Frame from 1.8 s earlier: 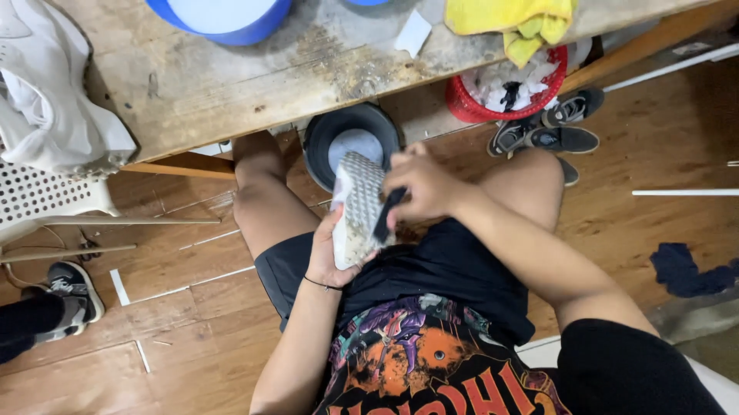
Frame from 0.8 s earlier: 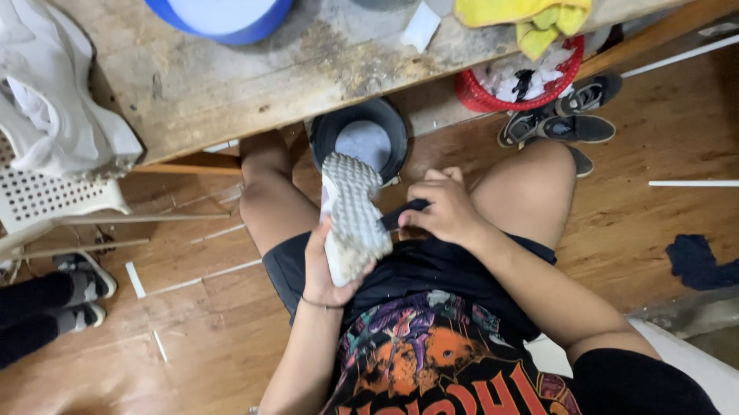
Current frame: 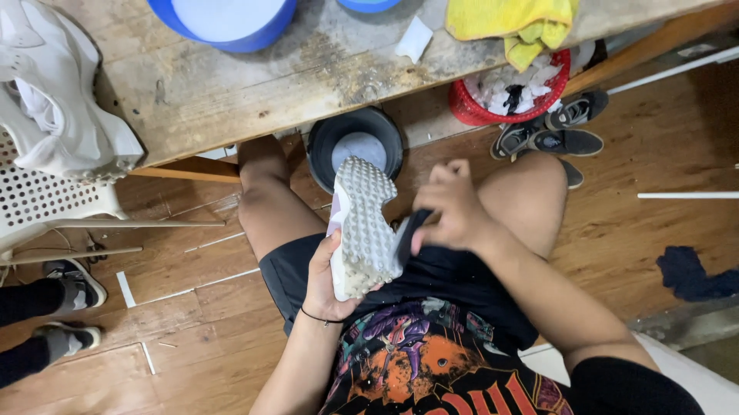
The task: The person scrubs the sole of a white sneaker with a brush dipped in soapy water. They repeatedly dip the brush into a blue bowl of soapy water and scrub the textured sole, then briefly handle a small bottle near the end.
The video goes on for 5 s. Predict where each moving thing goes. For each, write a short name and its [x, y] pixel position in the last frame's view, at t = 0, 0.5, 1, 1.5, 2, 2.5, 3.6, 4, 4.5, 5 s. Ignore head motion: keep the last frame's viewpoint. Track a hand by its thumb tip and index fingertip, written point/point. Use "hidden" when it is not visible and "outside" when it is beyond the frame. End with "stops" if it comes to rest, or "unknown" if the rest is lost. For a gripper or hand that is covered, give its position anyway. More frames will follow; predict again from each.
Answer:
white sneaker with purple logo: [364, 227] [363, 228] [367, 236] [366, 229] [270, 250] [239, 283] [253, 268] [268, 254] [285, 241] [333, 234]
black scrub brush: [412, 228] [398, 222] [393, 217] [397, 235] [414, 259] [418, 258] [426, 242] [429, 275] [425, 256] [430, 241]
left hand: [342, 221]/[370, 226] [337, 223]/[367, 218] [344, 235]/[375, 227] [343, 227]/[374, 218] [324, 294]/[283, 253] [341, 286]/[297, 244] [340, 301]/[287, 260] [343, 294]/[283, 254] [340, 307]/[282, 262] [353, 287]/[327, 236]
right hand: [410, 252]/[422, 212] [388, 239]/[413, 209] [383, 230]/[412, 203] [390, 247]/[419, 219] [408, 274]/[433, 245] [422, 279]/[433, 229] [432, 268]/[432, 223] [436, 303]/[434, 247] [432, 279]/[433, 232] [431, 268]/[444, 218]

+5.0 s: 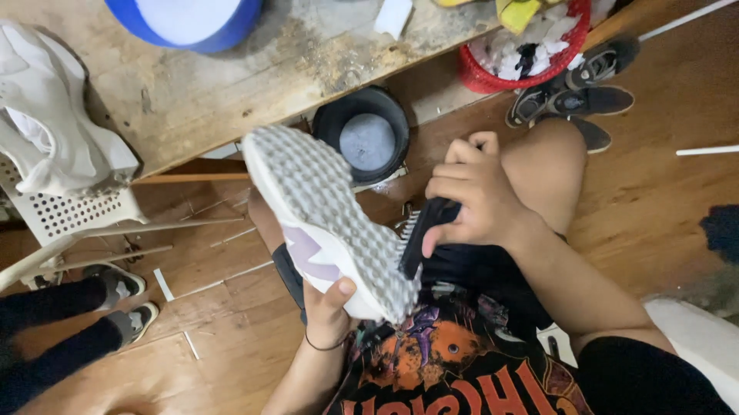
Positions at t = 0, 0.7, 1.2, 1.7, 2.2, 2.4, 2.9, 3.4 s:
white sneaker with purple logo: [328, 226] [383, 241] [385, 238] [389, 244] [364, 228] [364, 231] [355, 225] [342, 227]
black scrub brush: [424, 228] [413, 239] [417, 221] [417, 216] [443, 161] [407, 247] [406, 254] [420, 202]
left hand: [349, 279]/[324, 227] [370, 271]/[384, 223] [372, 265]/[383, 220] [377, 278]/[392, 229] [344, 252]/[383, 222] [341, 243]/[378, 216] [328, 249]/[363, 224] [317, 236]/[340, 211]
right hand: [425, 257]/[439, 202] [414, 267]/[435, 213] [414, 246]/[439, 190] [418, 245]/[438, 182] [437, 184]/[479, 156] [400, 277]/[437, 223] [405, 284]/[425, 229] [407, 224]/[450, 179]

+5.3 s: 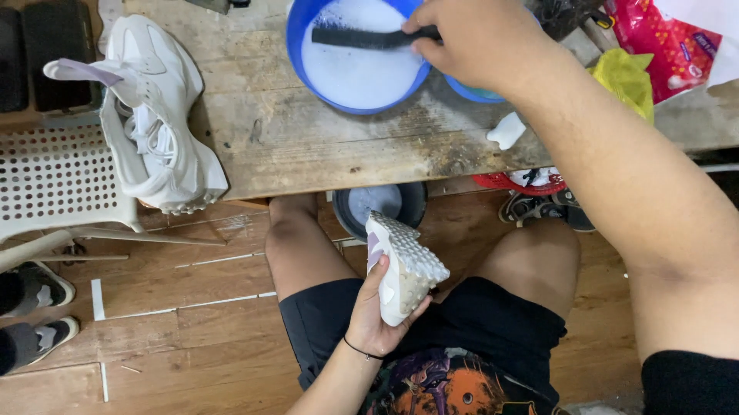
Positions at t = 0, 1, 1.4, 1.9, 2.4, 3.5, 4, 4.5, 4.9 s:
white sneaker with purple logo: [401, 265] [411, 263] [418, 265] [412, 266] [410, 266] [406, 259] [408, 262] [406, 261] [406, 267]
black scrub brush: [375, 38] [415, 18] [420, 30] [509, 53] [505, 51] [447, 246] [463, 236] [465, 243] [469, 242]
left hand: [384, 258]/[402, 252] [394, 253]/[410, 247] [400, 254]/[416, 248] [396, 255]/[412, 249] [392, 257]/[410, 250] [398, 237]/[407, 239] [408, 239]/[417, 242] [418, 241]/[425, 245] [423, 245]/[428, 251]
right hand: [417, 42]/[415, 25] [470, 40]/[473, 24] [472, 42]/[472, 24] [541, 78]/[540, 75] [539, 69]/[540, 68] [450, 250]/[471, 238] [459, 243]/[480, 228] [463, 256]/[481, 229] [468, 255]/[480, 223]

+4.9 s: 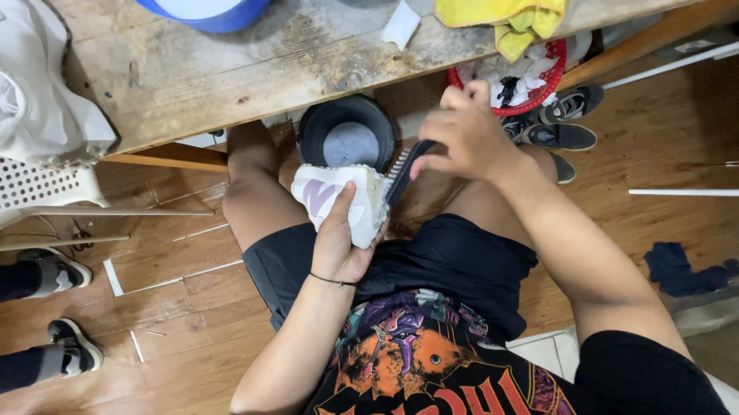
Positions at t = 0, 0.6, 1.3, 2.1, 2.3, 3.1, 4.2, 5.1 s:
white sneaker with purple logo: [343, 203] [341, 198] [346, 202] [358, 203] [353, 203] [348, 205] [322, 199] [316, 190]
black scrub brush: [406, 168] [401, 189] [411, 177] [404, 205] [404, 197] [395, 198] [411, 193] [404, 207]
left hand: [355, 177]/[367, 184] [352, 176]/[364, 181] [349, 176]/[366, 176] [337, 178]/[358, 176] [334, 179]/[355, 177] [328, 179]/[354, 180] [359, 184]/[336, 184] [369, 187]/[319, 181]
right hand: [404, 182]/[418, 146] [404, 190]/[422, 156] [410, 192]/[432, 162] [403, 206]/[428, 183] [401, 204]/[426, 180] [395, 199]/[423, 186] [409, 197]/[441, 164] [404, 198]/[441, 165]

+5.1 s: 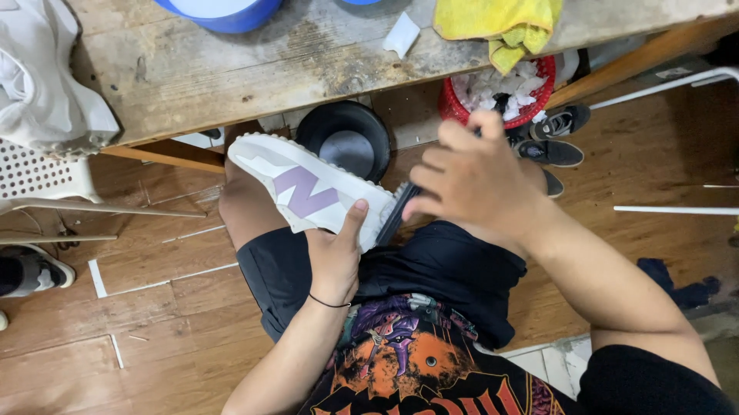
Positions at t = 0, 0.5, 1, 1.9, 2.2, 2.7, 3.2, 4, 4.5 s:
white sneaker with purple logo: [314, 190] [289, 197] [277, 196] [274, 191] [278, 186] [281, 186] [282, 186] [277, 180] [298, 199]
black scrub brush: [400, 209] [388, 199] [399, 197] [399, 194] [392, 202] [394, 203] [401, 191] [407, 172] [393, 190]
left hand: [366, 187]/[317, 183] [327, 184]/[289, 182] [334, 193]/[282, 179] [343, 185]/[286, 178] [344, 184]/[284, 178] [348, 187]/[288, 179] [351, 189]/[294, 181] [348, 186]/[293, 173] [302, 195]/[296, 173]
right hand: [399, 200]/[435, 169] [391, 203]/[423, 179] [395, 205]/[417, 197] [394, 203]/[423, 184] [394, 205]/[424, 187] [396, 201]/[423, 184] [403, 195]/[434, 176] [403, 181]/[443, 153] [382, 205]/[404, 185]

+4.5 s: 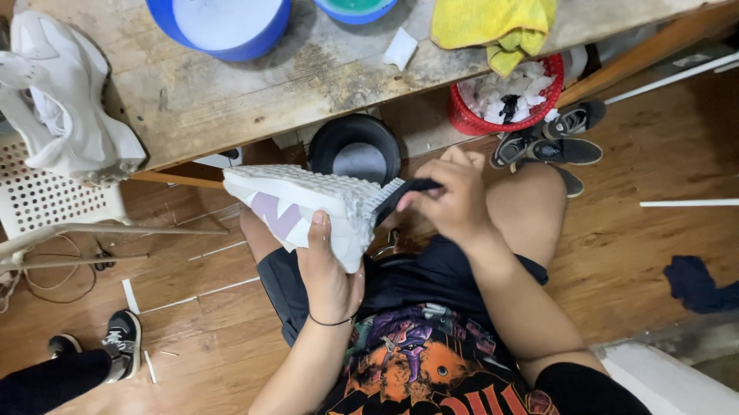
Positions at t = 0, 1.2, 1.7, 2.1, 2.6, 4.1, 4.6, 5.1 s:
white sneaker with purple logo: [309, 210] [331, 211] [334, 213] [341, 208] [346, 206] [368, 195] [368, 196] [362, 195]
black scrub brush: [401, 196] [392, 193] [398, 185] [384, 205] [401, 189] hidden outside outside
left hand: [312, 205]/[307, 185] [313, 192]/[335, 186] [314, 194]/[337, 190] [312, 191]/[338, 186] [331, 192]/[350, 188] [361, 194]/[374, 185] [362, 195]/[375, 186] [355, 192]/[366, 182]
right hand: [391, 211]/[412, 191] [389, 207]/[420, 182] [387, 202]/[415, 184] [385, 203]/[412, 186] [398, 195]/[431, 171] unknown

